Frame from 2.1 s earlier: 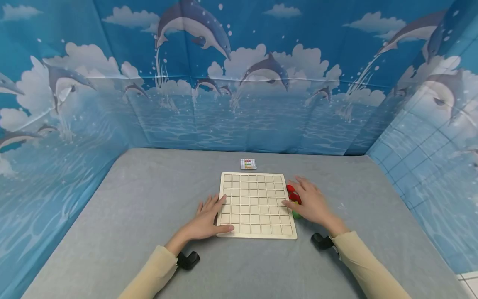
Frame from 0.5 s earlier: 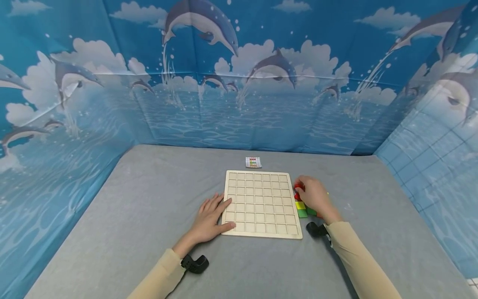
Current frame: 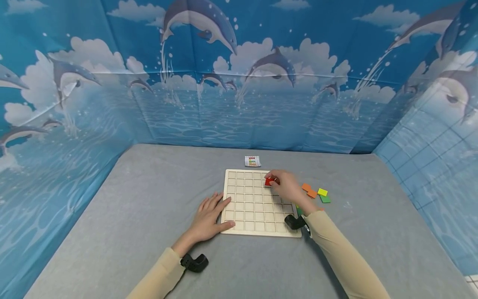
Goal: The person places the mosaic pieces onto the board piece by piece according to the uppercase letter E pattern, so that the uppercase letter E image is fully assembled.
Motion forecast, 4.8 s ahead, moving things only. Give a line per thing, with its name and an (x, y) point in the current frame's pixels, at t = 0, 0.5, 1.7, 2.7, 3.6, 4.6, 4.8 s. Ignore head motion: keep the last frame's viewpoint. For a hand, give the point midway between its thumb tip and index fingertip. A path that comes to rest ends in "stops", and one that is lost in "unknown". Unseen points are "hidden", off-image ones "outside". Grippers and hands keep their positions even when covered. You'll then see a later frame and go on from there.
red square tile: (269, 181) (251, 182) stops
red square tile: (298, 195) (298, 195) (298, 195) (300, 196) (300, 193) (263, 184) (259, 183)
right hand: (275, 180) (259, 180) (260, 185) (307, 195) (305, 195) (273, 183) (268, 182)

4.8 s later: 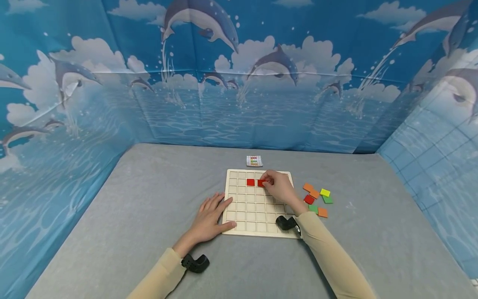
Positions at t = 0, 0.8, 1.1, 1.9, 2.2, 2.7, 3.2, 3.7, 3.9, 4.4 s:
right hand: (270, 182) (267, 182) (267, 182) (273, 189) (289, 190) (314, 193) (317, 199) stops

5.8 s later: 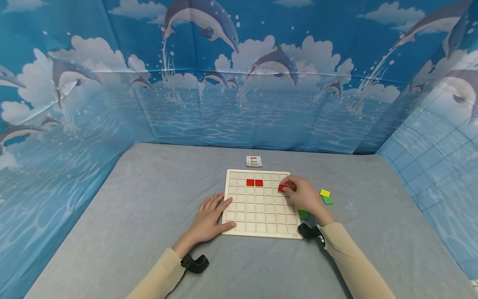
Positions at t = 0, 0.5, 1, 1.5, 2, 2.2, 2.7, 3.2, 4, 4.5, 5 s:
red square tile: (283, 188) (268, 184) stops
yellow square tile: (325, 193) (325, 193) (325, 193) (325, 193) (325, 193) (325, 193) (325, 192) (325, 192) (325, 192) (324, 192) (311, 189)
right hand: (289, 188) (275, 183) (276, 181) (274, 184) (282, 187) (294, 186) (324, 187) (331, 194) (334, 195) (333, 192) (319, 189)

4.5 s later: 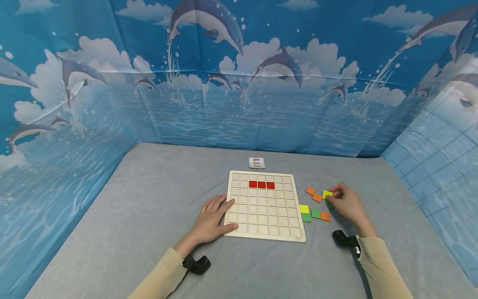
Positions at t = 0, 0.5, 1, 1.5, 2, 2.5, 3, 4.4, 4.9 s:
yellow square tile: (327, 194) (314, 191) (276, 194) (257, 191) (254, 191) stops
right hand: (337, 195) (322, 191) (285, 195) (267, 190) (262, 189) (262, 190) (261, 195) (323, 216) (323, 213)

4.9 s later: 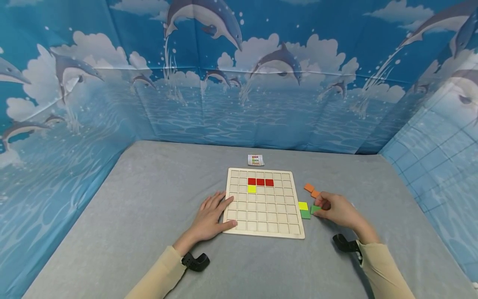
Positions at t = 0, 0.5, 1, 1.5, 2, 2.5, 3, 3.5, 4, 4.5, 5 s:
green square tile: (315, 209) (311, 205) (283, 199) (257, 195) (252, 196) stops
right hand: (322, 210) (317, 205) (290, 199) (267, 196) (261, 196) (261, 196) (262, 208) (290, 204) (311, 213) stops

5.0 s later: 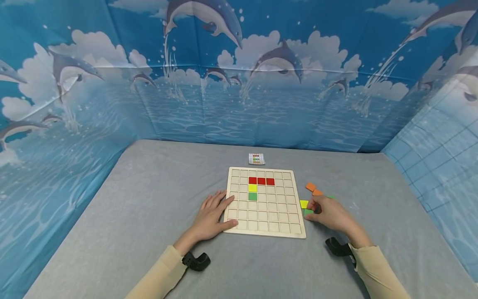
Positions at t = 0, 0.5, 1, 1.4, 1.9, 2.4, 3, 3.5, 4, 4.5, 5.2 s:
green square tile: (308, 212) (308, 211) (305, 205) (283, 201) (265, 197) stops
right hand: (314, 214) (313, 214) (308, 207) (291, 202) (272, 196) (271, 197) (272, 197) (277, 201) (307, 195) (334, 191) (337, 198)

